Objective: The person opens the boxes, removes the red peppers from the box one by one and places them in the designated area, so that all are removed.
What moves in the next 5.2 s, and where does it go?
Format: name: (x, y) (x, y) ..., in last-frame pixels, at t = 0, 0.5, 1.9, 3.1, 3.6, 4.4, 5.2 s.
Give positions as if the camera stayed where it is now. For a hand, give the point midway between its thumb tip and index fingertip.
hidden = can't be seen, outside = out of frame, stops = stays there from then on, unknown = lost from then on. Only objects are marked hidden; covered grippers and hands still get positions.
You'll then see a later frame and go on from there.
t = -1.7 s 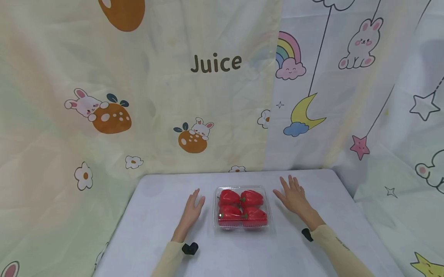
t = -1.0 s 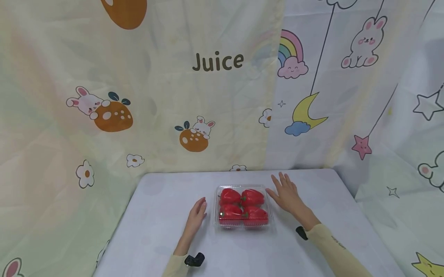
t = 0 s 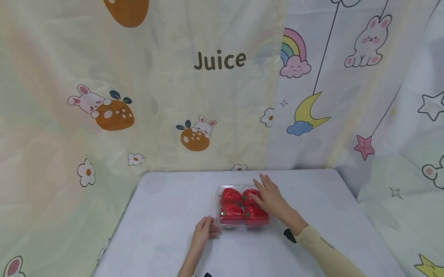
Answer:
right hand: (254, 190) (242, 195) (216, 229) stops

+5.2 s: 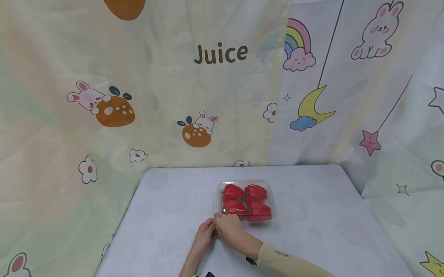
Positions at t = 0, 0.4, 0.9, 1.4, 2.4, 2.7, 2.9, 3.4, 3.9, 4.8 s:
left hand: (221, 222) (221, 222) (221, 223) (217, 219) (218, 213) stops
right hand: (219, 227) (219, 227) (219, 227) (219, 226) (234, 220) (243, 213) (247, 210) (260, 200) (274, 192) (278, 180)

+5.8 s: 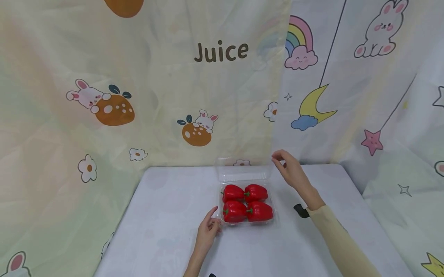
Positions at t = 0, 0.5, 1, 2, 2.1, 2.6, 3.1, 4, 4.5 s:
left hand: (219, 215) (220, 215) (219, 216) (221, 218) (221, 216) (224, 203) (225, 197) stops
right hand: (274, 159) (271, 148) (271, 144) (274, 151) (274, 152) (273, 161) (272, 171) stops

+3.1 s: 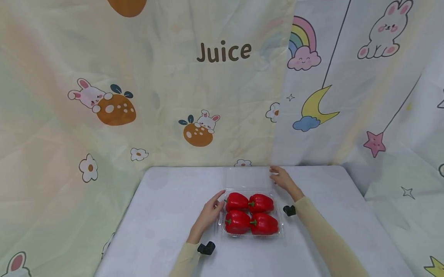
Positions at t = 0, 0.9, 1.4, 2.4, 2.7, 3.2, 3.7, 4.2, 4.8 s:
right hand: (273, 172) (273, 175) (274, 175) (274, 177) (275, 178) (275, 180) (273, 182) (269, 185) (265, 194)

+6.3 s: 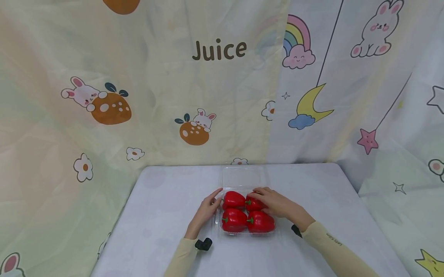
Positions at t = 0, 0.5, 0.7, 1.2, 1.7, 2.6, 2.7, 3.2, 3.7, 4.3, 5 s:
red bell pepper: (256, 202) (256, 202) (257, 202) (257, 201) (257, 201) (257, 199) (257, 199) (256, 198) (256, 196) (258, 193) (261, 189)
right hand: (258, 208) (258, 207) (258, 207) (259, 206) (259, 206) (258, 202) (258, 203) (258, 202) (258, 200) (261, 197) (264, 192)

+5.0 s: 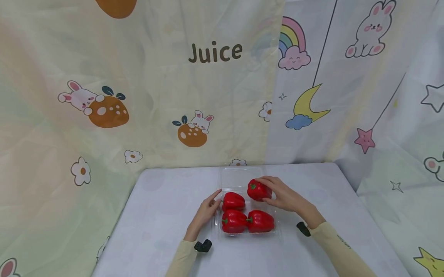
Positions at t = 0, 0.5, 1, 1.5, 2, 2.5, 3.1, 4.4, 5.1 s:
red bell pepper: (259, 190) (263, 187) (267, 185) (272, 183) (275, 182) (279, 180) (283, 181) stops
right hand: (262, 193) (265, 189) (269, 187) (273, 184) (277, 182) (282, 179) (286, 180) stops

